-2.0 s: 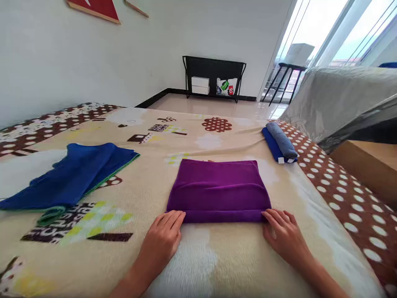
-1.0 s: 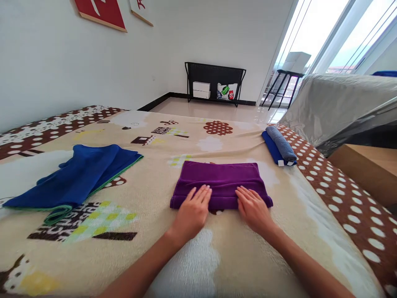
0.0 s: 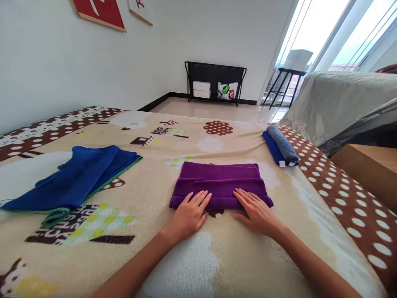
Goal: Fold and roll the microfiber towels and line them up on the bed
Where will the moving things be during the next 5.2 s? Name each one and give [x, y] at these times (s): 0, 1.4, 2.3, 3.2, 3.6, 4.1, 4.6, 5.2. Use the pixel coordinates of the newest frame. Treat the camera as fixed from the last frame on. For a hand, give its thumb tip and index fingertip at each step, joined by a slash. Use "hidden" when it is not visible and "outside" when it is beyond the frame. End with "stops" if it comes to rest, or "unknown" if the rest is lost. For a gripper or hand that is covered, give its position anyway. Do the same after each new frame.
purple microfiber towel: [221, 186] [219, 198] [219, 200] [219, 200] [218, 200] [218, 201] [218, 199] [217, 196]
left hand: [207, 213]/[213, 197] [205, 221]/[213, 205] [206, 213]/[210, 200] [184, 176]/[181, 176] [180, 171]/[178, 174] [184, 173]/[187, 168] [171, 187]/[177, 177] [176, 215]/[188, 207]
right hand: [236, 214]/[233, 193] [237, 220]/[232, 201] [237, 215]/[235, 200] [256, 182]/[259, 185] [257, 178]/[260, 182] [259, 176]/[254, 173] [265, 191]/[258, 181] [261, 211]/[253, 207]

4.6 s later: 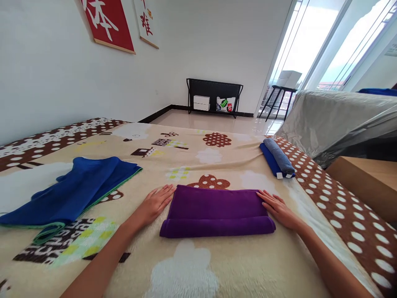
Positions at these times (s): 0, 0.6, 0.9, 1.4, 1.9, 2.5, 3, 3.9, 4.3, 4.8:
purple microfiber towel: [218, 212] [217, 210] [217, 204] [216, 202] [218, 201] [219, 197] [217, 192] [218, 188] [242, 190] [258, 230]
left hand: [171, 200]/[177, 189] [175, 230]/[187, 221] [206, 215]/[212, 206] [191, 204]/[192, 194] [187, 200]/[188, 190] [190, 202]/[194, 198] [201, 197]/[203, 184] [190, 192]/[194, 182] [203, 214]/[206, 201] [238, 287]/[232, 266]
right hand: [264, 204]/[257, 193] [261, 225]/[253, 221] [241, 214]/[230, 202] [244, 204]/[242, 196] [254, 204]/[251, 193] [252, 201]/[248, 200] [236, 199]/[231, 185] [249, 194]/[248, 185] [286, 179]/[279, 166] unknown

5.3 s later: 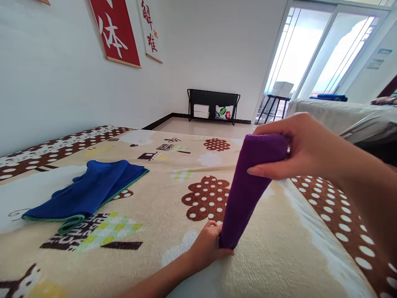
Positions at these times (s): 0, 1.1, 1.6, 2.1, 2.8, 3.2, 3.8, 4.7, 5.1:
purple microfiber towel: [245, 196] [233, 119] [231, 151] [235, 153] stops
plain blue microfiber towel: [84, 189] [84, 189] [84, 189] [84, 189] [85, 190] [106, 193] [209, 208] [212, 217] [214, 215]
left hand: [234, 258]/[230, 239] [219, 217]/[217, 205] [211, 214]/[212, 213] [97, 202]/[94, 198] [57, 182]/[52, 186] [84, 161]/[82, 158] [171, 167]/[171, 168] [215, 202]/[211, 205] [211, 207]/[208, 210]
right hand: [252, 171]/[249, 159] [238, 116]/[242, 112] [239, 172]/[239, 166] [250, 182]/[249, 172] [260, 196]/[254, 189] [248, 194]/[242, 188] [232, 212]/[235, 208] [215, 215]/[223, 215] [227, 211]/[230, 218]

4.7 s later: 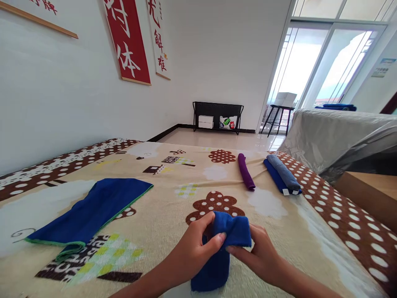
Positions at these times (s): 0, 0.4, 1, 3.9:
plain blue microfiber towel: [220, 247] [223, 245] [223, 245] [237, 217]
left hand: [225, 233]/[220, 235] [221, 238]/[217, 242] [216, 220]/[212, 224] [154, 174]/[150, 174]
right hand: [225, 247]/[233, 246] [238, 242]/[242, 252] [252, 232]/[250, 236] [326, 187]/[330, 189]

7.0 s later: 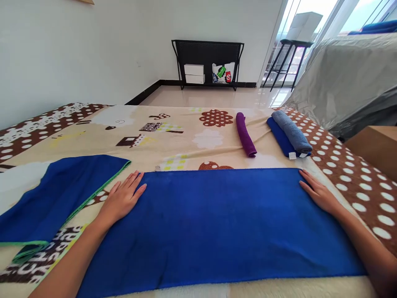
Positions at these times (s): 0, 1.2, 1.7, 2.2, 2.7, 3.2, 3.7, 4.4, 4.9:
left hand: [145, 187]/[145, 173] [153, 184]/[151, 172] [211, 262]/[220, 233] [162, 267]/[164, 234] [228, 259]/[232, 230] [225, 266]/[233, 231] [184, 274]/[196, 240] [220, 236]/[232, 207] [125, 218]/[130, 198]
right hand: [299, 183]/[297, 171] [294, 179]/[296, 170] [269, 245]/[264, 219] [283, 255]/[286, 229] [240, 256]/[229, 230] [243, 255]/[234, 229] [295, 260]/[290, 231] [247, 236]/[234, 211] [323, 211]/[314, 195]

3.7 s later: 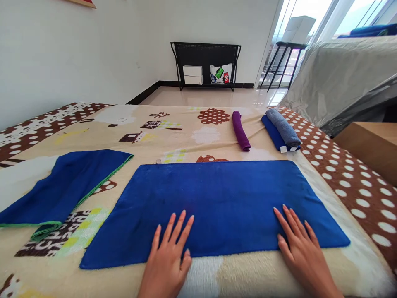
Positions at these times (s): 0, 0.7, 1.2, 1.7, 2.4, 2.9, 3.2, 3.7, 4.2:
left hand: [183, 248]/[194, 219] [215, 214]/[225, 190] [130, 204]/[134, 186] [186, 175]/[184, 164] [146, 168]/[142, 165] [143, 166]/[139, 164] [144, 163]/[142, 158] [226, 165]/[225, 159] [225, 159]/[223, 155]
right hand: [281, 236]/[277, 211] [239, 216]/[228, 195] [309, 197]/[302, 184] [239, 179]/[235, 167] [288, 181]/[288, 171] [306, 202]/[308, 184] [217, 263]/[210, 240] [237, 262]/[228, 245] [240, 261]/[229, 250]

